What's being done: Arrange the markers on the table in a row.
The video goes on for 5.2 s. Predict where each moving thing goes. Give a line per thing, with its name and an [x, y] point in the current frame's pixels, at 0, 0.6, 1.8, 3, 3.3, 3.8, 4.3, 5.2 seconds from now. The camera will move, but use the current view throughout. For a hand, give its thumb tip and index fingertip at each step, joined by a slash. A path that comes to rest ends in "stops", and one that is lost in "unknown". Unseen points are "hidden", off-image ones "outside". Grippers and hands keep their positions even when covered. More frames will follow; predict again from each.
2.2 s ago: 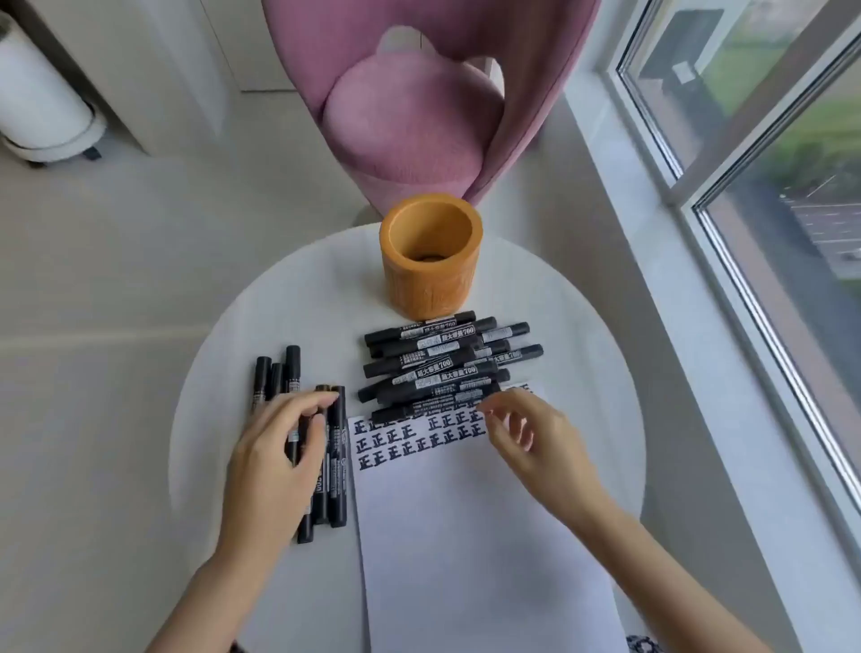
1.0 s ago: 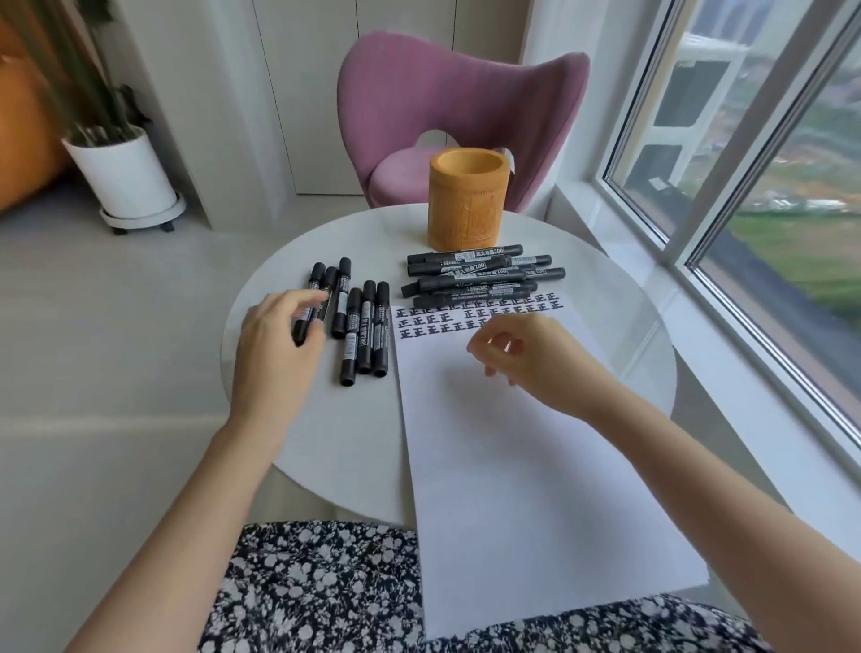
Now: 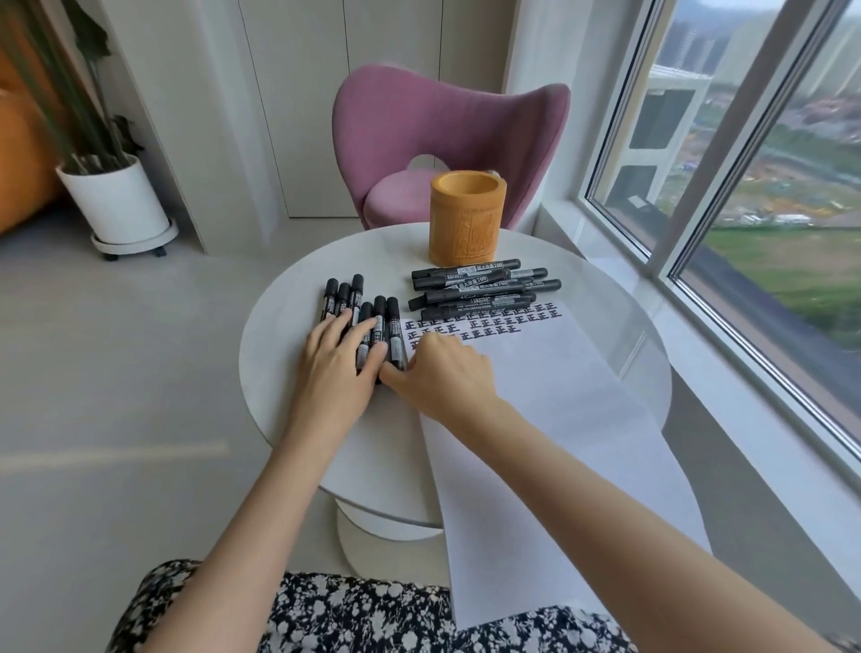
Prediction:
black marker with white label: [396, 337] [470, 316] [476, 317] [475, 327] [474, 328] [486, 320] [521, 333] [575, 290]
black marker with white label: [327, 307] [327, 307] [303, 316] [330, 314] stops
left hand: [378, 339]/[371, 311] [377, 337]/[369, 309] [310, 329]/[305, 301] [315, 309]/[321, 295] [308, 310]/[315, 295] [482, 331]/[475, 320] [518, 345]/[506, 364] [520, 388]/[538, 366]
right hand: [385, 351]/[425, 370] [507, 284]/[520, 309] [541, 299]/[540, 328] [537, 309]/[536, 335] [537, 308]/[536, 335] [546, 295]/[536, 319] [529, 302]/[539, 321] [533, 281]/[564, 299]

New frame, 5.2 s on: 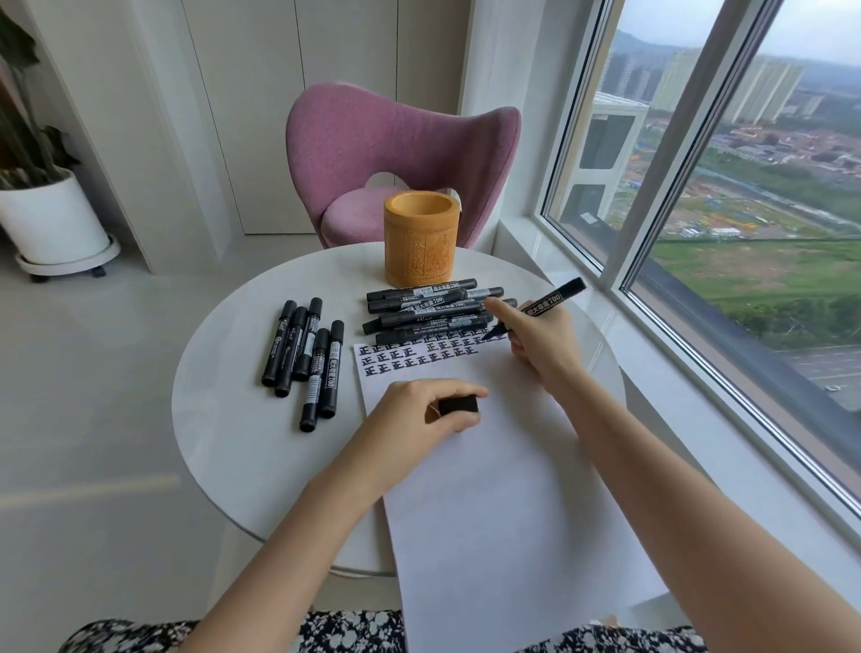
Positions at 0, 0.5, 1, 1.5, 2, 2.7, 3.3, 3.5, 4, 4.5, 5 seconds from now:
black marker with white label: [530, 310] [536, 312] [531, 314] [533, 313] [533, 313] [535, 314] [534, 315] [532, 315] [537, 314] [548, 313] [534, 323]
left hand: [478, 414]/[495, 391] [476, 418]/[490, 394] [476, 419]/[490, 394] [477, 418]/[488, 395] [477, 418]/[488, 395] [477, 417]/[488, 394] [478, 417]/[489, 394] [477, 417]/[488, 394] [477, 418]/[489, 395] [477, 417]/[481, 386] [463, 388]/[458, 374]
right hand: [488, 302]/[519, 320] [510, 315]/[529, 326] [505, 315]/[525, 326] [508, 316]/[531, 326] [506, 320]/[531, 326] [508, 318]/[530, 326] [506, 319]/[529, 327] [502, 321]/[528, 329] [509, 319]/[531, 327] [519, 313]/[533, 324] [485, 310]/[527, 332]

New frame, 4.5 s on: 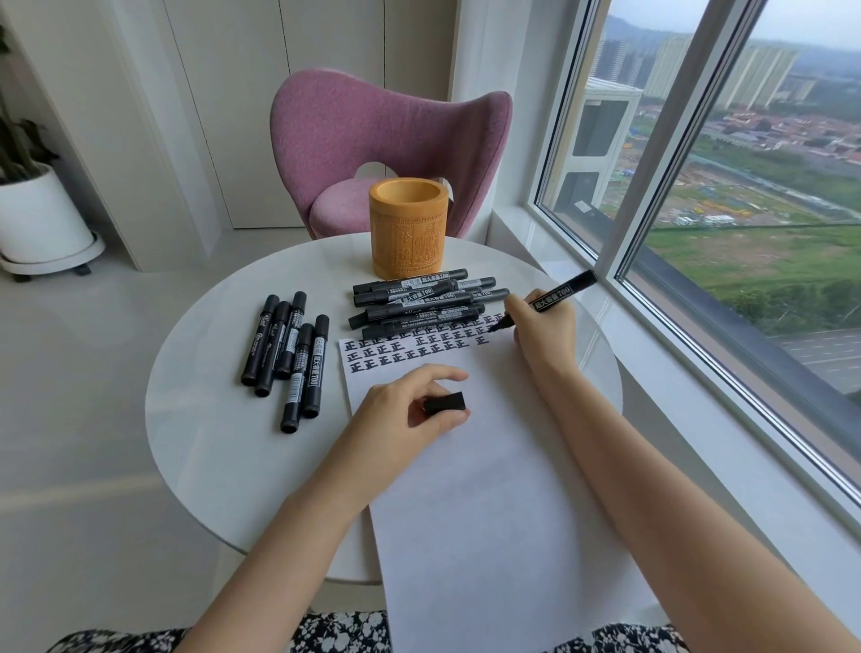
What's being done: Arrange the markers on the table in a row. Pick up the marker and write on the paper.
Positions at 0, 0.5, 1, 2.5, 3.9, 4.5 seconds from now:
black marker with white label: [541, 303] [526, 314] [481, 346] [440, 172] [413, 182] [413, 182]
left hand: [468, 413]/[472, 381] [453, 384]/[447, 369] [452, 384]/[442, 368] [354, 323]/[359, 336] [306, 383]/[294, 383] [236, 365]/[237, 345]
right hand: [511, 304]/[525, 315] [475, 301]/[519, 323] [445, 341]/[482, 356] [438, 157]/[451, 153] [375, 362]/[367, 372] [354, 370]/[345, 380]

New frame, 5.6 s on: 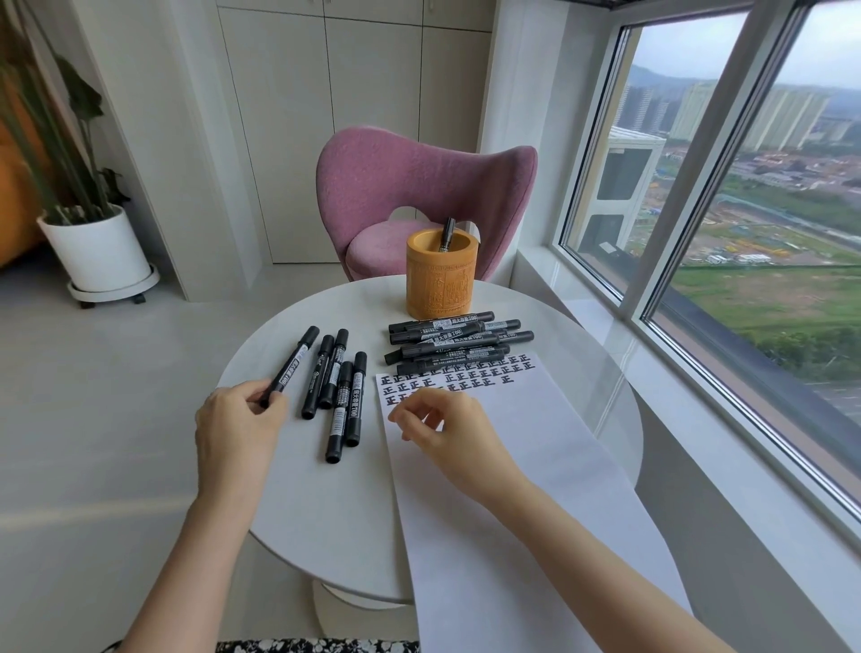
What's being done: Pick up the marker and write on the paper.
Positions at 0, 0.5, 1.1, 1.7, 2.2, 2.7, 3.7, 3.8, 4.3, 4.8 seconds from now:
black marker with white label: [288, 369] [413, 377] [477, 395] [527, 365] [566, 344] stops
left hand: [271, 393]/[273, 385] [402, 403]/[407, 389] [455, 415]/[452, 410] [466, 412]/[474, 408] [471, 453]/[478, 433] stops
right hand: [398, 412]/[390, 423] [408, 393]/[404, 356] [450, 368]/[478, 403] [507, 345]/[490, 354] [527, 331]/[557, 357] [537, 350]/[544, 368] [538, 350]/[547, 363] stops

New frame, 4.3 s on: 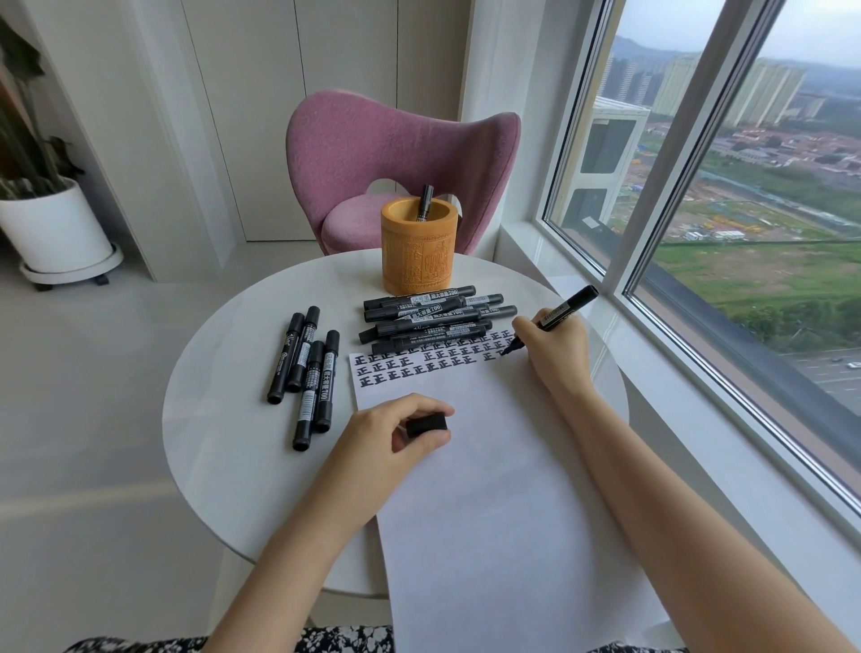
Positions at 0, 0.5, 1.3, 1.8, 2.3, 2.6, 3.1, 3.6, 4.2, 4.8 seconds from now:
black marker with white label: [548, 320] [550, 320] [547, 322] [547, 321] [555, 321] [564, 316] [521, 355] [468, 378] [436, 355] [440, 257]
left hand: [449, 435]/[456, 417] [449, 433]/[456, 416] [447, 434]/[456, 417] [448, 434]/[457, 416] [449, 433]/[458, 417] [449, 433]/[459, 415] [442, 417]/[443, 391] [437, 418]/[419, 411] [414, 370]/[404, 364] [332, 339]/[339, 343]
right hand: [521, 327]/[534, 337] [523, 328]/[533, 338] [521, 329]/[533, 339] [520, 329]/[542, 337] [527, 327]/[535, 334] [523, 303]/[545, 326] [476, 346]/[517, 361] [434, 372]/[464, 391] [433, 332]/[457, 385] [428, 249]/[438, 242]

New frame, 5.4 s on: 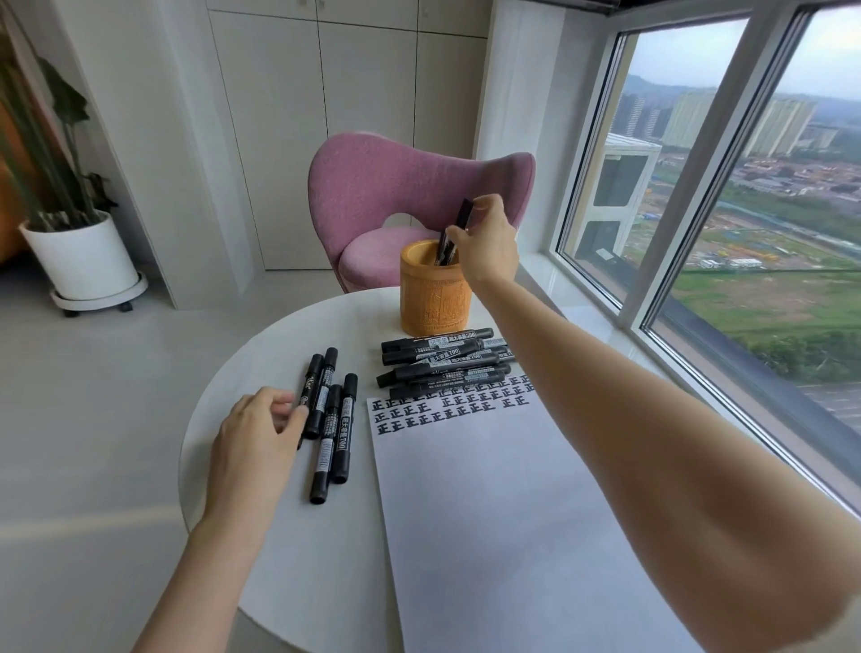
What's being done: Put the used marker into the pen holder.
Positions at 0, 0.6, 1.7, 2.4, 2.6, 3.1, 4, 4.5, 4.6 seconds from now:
black marker with white label: [307, 399] [298, 402] [467, 414] [498, 431] [501, 435] [609, 369] [581, 366] stops
left hand: [297, 404]/[296, 397] [295, 413]/[289, 408] [439, 439]/[451, 432] [482, 439]/[463, 464] [485, 447]/[468, 477] [470, 471]/[481, 456] [480, 490]/[492, 469] stops
right hand: [455, 225]/[473, 206] [460, 262]/[453, 253] [438, 410]/[443, 421] [463, 428]/[481, 439] [469, 430]/[488, 445] [559, 342]/[556, 371] [548, 370]/[556, 386] [542, 369]/[557, 385] [544, 369]/[568, 383]

